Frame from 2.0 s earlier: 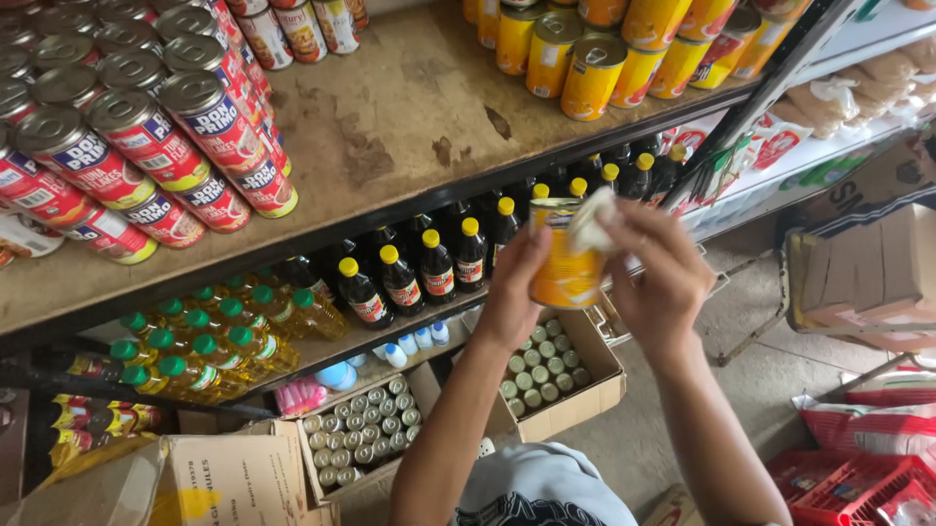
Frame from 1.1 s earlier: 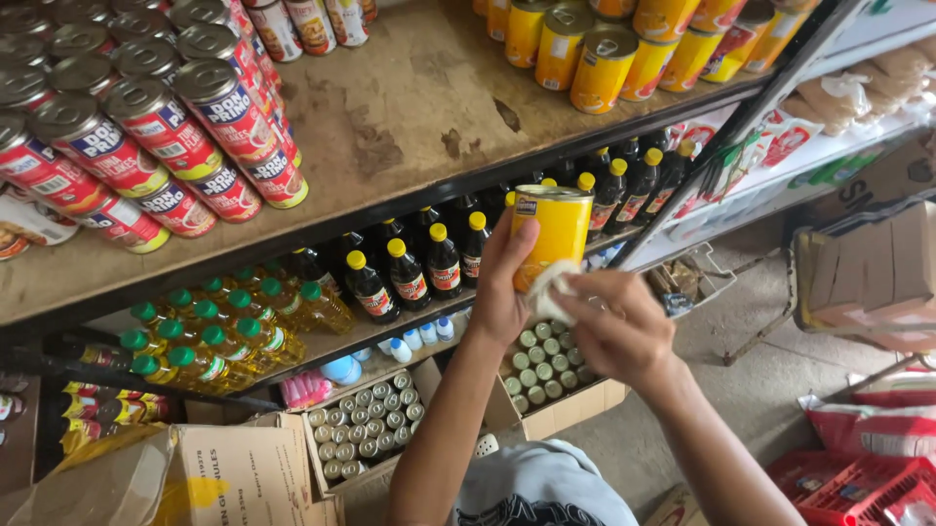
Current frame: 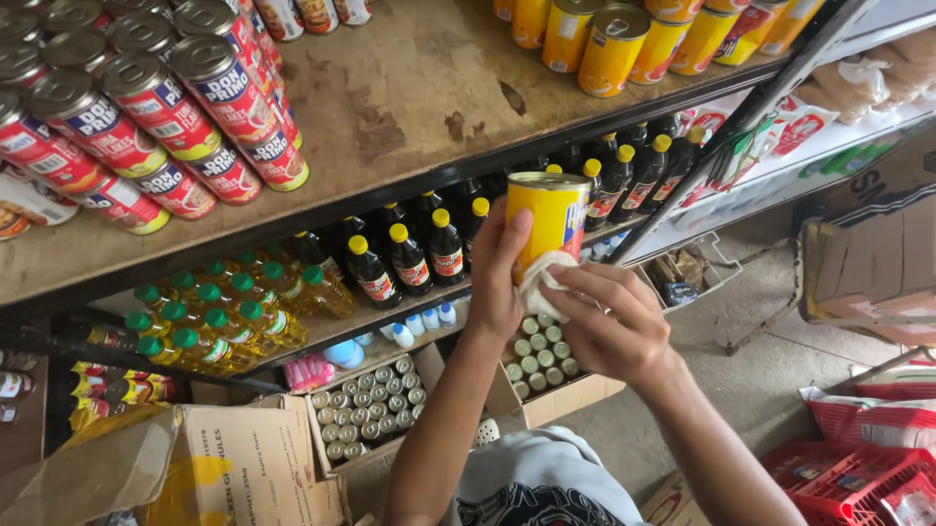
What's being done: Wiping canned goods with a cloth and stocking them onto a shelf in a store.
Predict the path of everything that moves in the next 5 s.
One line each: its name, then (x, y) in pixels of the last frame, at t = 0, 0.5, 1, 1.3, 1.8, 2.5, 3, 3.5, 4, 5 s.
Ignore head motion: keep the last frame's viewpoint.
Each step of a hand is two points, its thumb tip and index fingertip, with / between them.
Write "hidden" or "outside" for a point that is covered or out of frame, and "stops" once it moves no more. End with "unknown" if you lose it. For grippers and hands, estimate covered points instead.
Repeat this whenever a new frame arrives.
yellow Argentina can: (547, 222) (560, 258) (552, 243) (566, 245) (555, 262) (552, 262) (553, 268) (554, 268) (545, 251) (553, 276)
small white cloth: (543, 283) (578, 251) (549, 291) (547, 288) (578, 271) (546, 305) (568, 279) (572, 242) (546, 287) (564, 275)
left hand: (526, 213)/(541, 193) (546, 240)/(573, 208) (520, 239)/(563, 219) (533, 250)/(564, 235) (577, 286)/(555, 216) (579, 289)/(554, 224) (576, 277)/(556, 224) (593, 279)/(564, 222) (567, 263)/(543, 212) (584, 282)/(565, 232)
right hand: (559, 301)/(545, 300) (591, 289)/(583, 261) (566, 299)/(564, 291) (559, 318)/(552, 300) (597, 291)/(589, 275) (568, 297)/(558, 289) (584, 274)/(581, 268) (579, 238)/(593, 234) (553, 285)/(559, 282) (579, 266)/(587, 270)

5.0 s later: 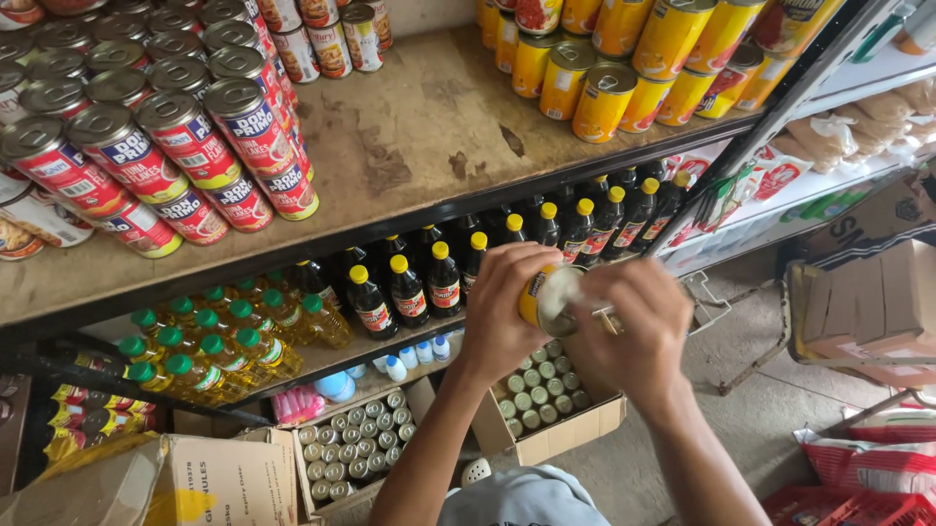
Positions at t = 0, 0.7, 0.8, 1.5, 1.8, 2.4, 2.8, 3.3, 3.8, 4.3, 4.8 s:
yellow Argentina can: (550, 298) (560, 287) (554, 286) (574, 306) (557, 289) (565, 297) (568, 290) (535, 277) (537, 276) (532, 262) (531, 244)
small white cloth: (560, 297) (553, 302) (557, 308) (573, 279) (574, 297) (564, 291) (540, 329) (578, 299) (570, 284) (561, 267) (549, 271)
left hand: (580, 304)/(561, 256) (576, 301)/(563, 247) (578, 305)/(553, 244) (597, 314)/(579, 261) (579, 302)/(555, 246) (587, 310)/(574, 258) (567, 299)/(567, 260) (530, 266)/(555, 262) (520, 259)/(554, 263) (518, 237)/(542, 244) (511, 223)/(538, 231)
right hand: (574, 288)/(582, 292) (563, 307)/(573, 307) (568, 313)/(575, 311) (580, 291)/(588, 290) (587, 301)/(596, 300) (567, 299)/(579, 298) (556, 324)/(549, 311) (593, 291)/(594, 286) (571, 287)/(560, 289) (576, 260)/(562, 275) (569, 265)/(553, 283)

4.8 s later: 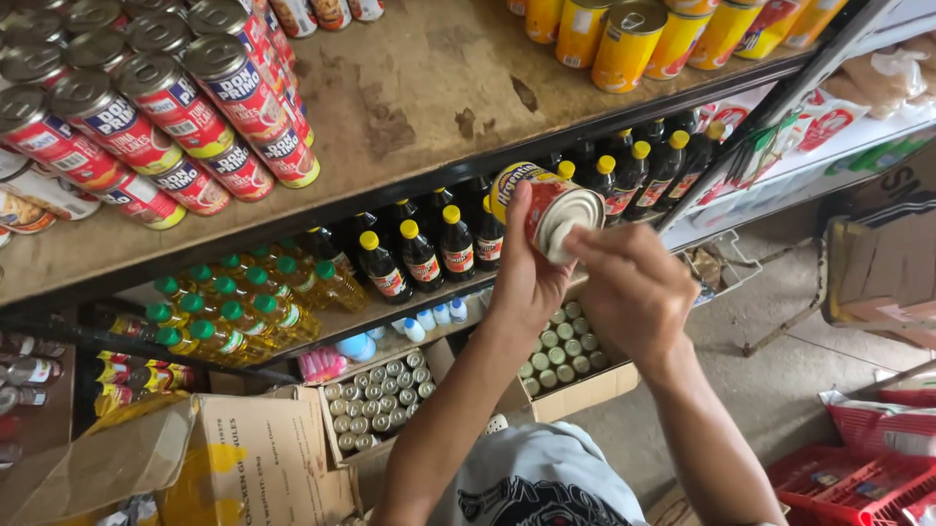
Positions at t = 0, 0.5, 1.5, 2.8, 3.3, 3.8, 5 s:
yellow Argentina can: (546, 210) (545, 208) (515, 218) outside outside outside outside
small white cloth: (563, 243) (553, 248) (534, 255) (549, 144) hidden hidden (624, 293)
left hand: (525, 186)/(555, 194) (524, 190)/(555, 194) (487, 184)/(525, 191) (618, 14)/outside outside (578, 94)/(567, 76) (582, 300)/(581, 292)
right hand: (587, 237)/(567, 256) (570, 241)/(552, 260) (550, 254)/(536, 267) (557, 141)/(558, 142) (550, 148)/(553, 146) (567, 137)/(567, 133) (620, 298)/(632, 280)

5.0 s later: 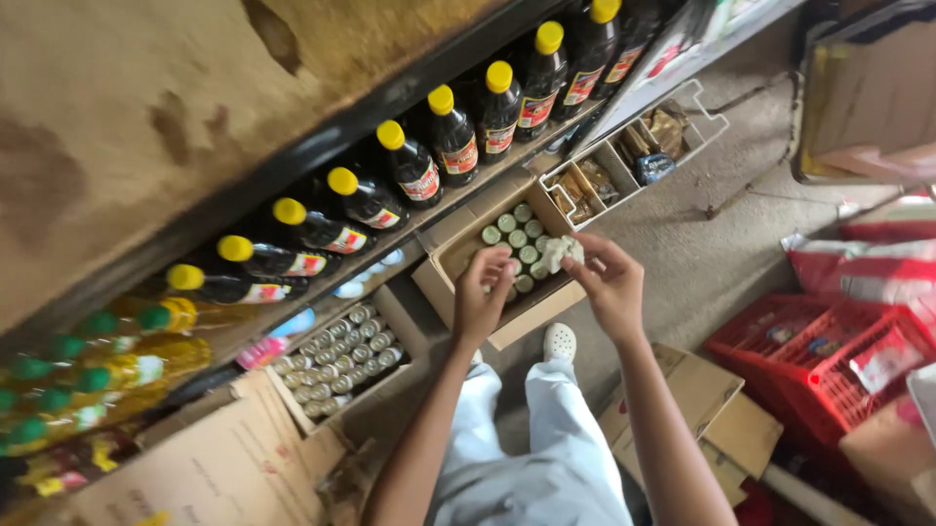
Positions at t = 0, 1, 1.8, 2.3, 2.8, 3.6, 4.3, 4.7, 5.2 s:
small white cloth: (560, 254) (508, 271) (530, 265) (534, 270) (575, 265) (815, 192) (730, 237) (774, 247) (894, 198)
yellow Argentina can: hidden (474, 255) (489, 252) (501, 242) (548, 192) (691, 188) (709, 126) (736, 132) (724, 188)
left hand: (510, 267)/(508, 253) (491, 266)/(475, 246) (495, 263)/(479, 237) (476, 255)/(487, 198) (571, 191)/(550, 133) (763, 187)/(700, 96) (691, 125)/(677, 73) (788, 135)/(690, 85) (830, 159)/(698, 77)
right hand: (555, 263)/(570, 234) (509, 275)/(513, 262) (533, 269)/(538, 255) (560, 263)/(536, 242) (555, 345)/(607, 207) (755, 322)/(866, 115) (698, 325)/(782, 202) (721, 325)/(835, 201) (827, 312)/outside

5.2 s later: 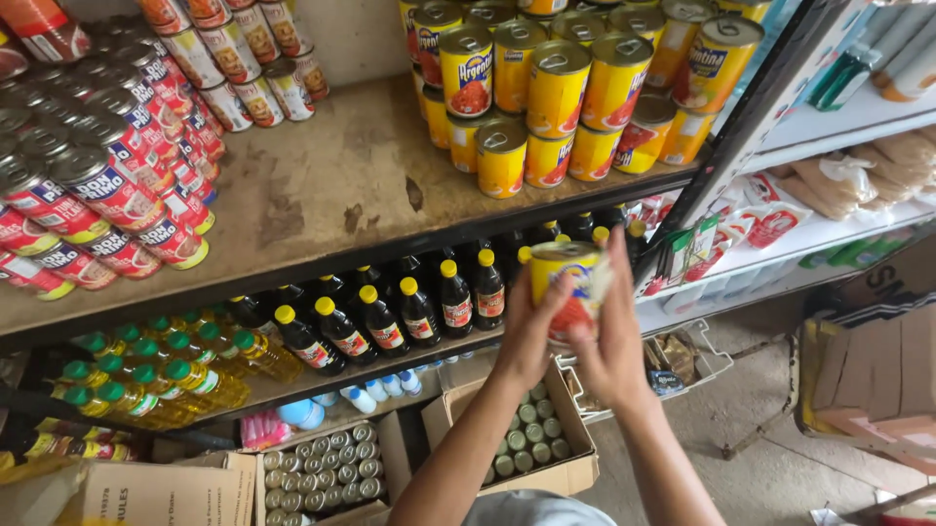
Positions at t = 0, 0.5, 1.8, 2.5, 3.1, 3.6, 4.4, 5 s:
small white cloth: (595, 282) (600, 286) (572, 295) (565, 285) (564, 287) (553, 307) (542, 283) (622, 300)
yellow Argentina can: (566, 291) (580, 286) (553, 286) (558, 287) (548, 284) (547, 272) (547, 269) (563, 297)
left hand: (584, 270)/(567, 246) (582, 268)/(591, 244) (555, 266)/(552, 243) (558, 280)/(556, 248) (549, 271)/(550, 241) (533, 258)/(540, 237) (536, 264)/(548, 239) (596, 327)/(564, 256)
right hand: (575, 330)/(608, 246) (590, 332)/(623, 244) (557, 351)/(588, 266) (541, 347)/(575, 256) (544, 346)/(579, 252) (534, 363)/(564, 282) (534, 349)/(559, 265) (610, 305)/(593, 308)

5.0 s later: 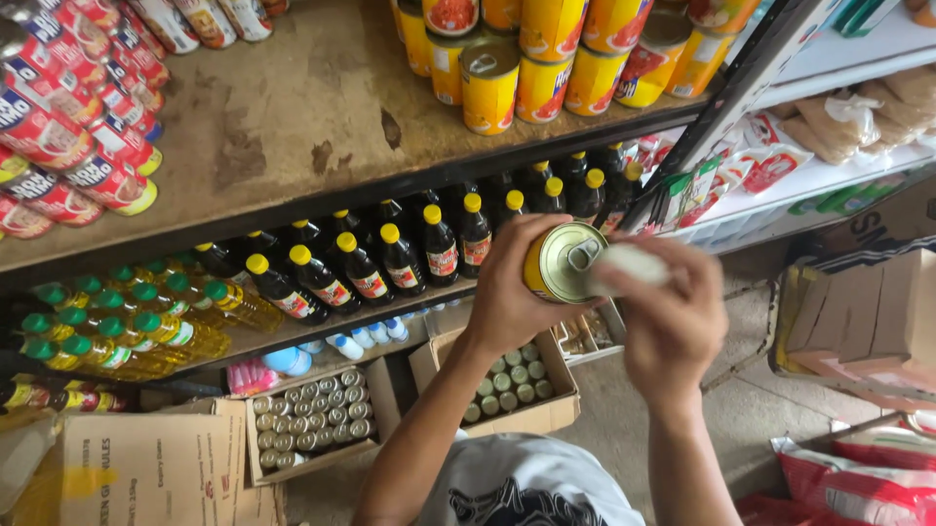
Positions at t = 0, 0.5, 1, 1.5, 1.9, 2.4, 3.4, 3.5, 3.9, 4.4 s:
small white cloth: (632, 267) (579, 262) (539, 278) (536, 260) (554, 244) (541, 262) (544, 258) (515, 275) (542, 245) (563, 245)
yellow Argentina can: (565, 263) (563, 260) (547, 248) (557, 258) (552, 266) (537, 255) (525, 232) (516, 232) (532, 237) (542, 248)
left hand: (601, 296)/(567, 217) (585, 289)/(567, 217) (572, 262)/(553, 207) (577, 271)/(566, 214) (587, 281)/(559, 218) (570, 272)/(539, 215) (502, 213)/(549, 222) (487, 209)/(541, 217) (497, 215)/(545, 229) (510, 216)/(562, 235)
right hand: (617, 273)/(598, 276) (614, 263)/(588, 266) (563, 285)/(548, 287) (554, 264)/(568, 279) (581, 238)/(567, 241) (574, 267)/(552, 272) (539, 272)/(536, 254) (529, 291)/(512, 277) (530, 280)/(523, 262) (560, 261)/(544, 273)

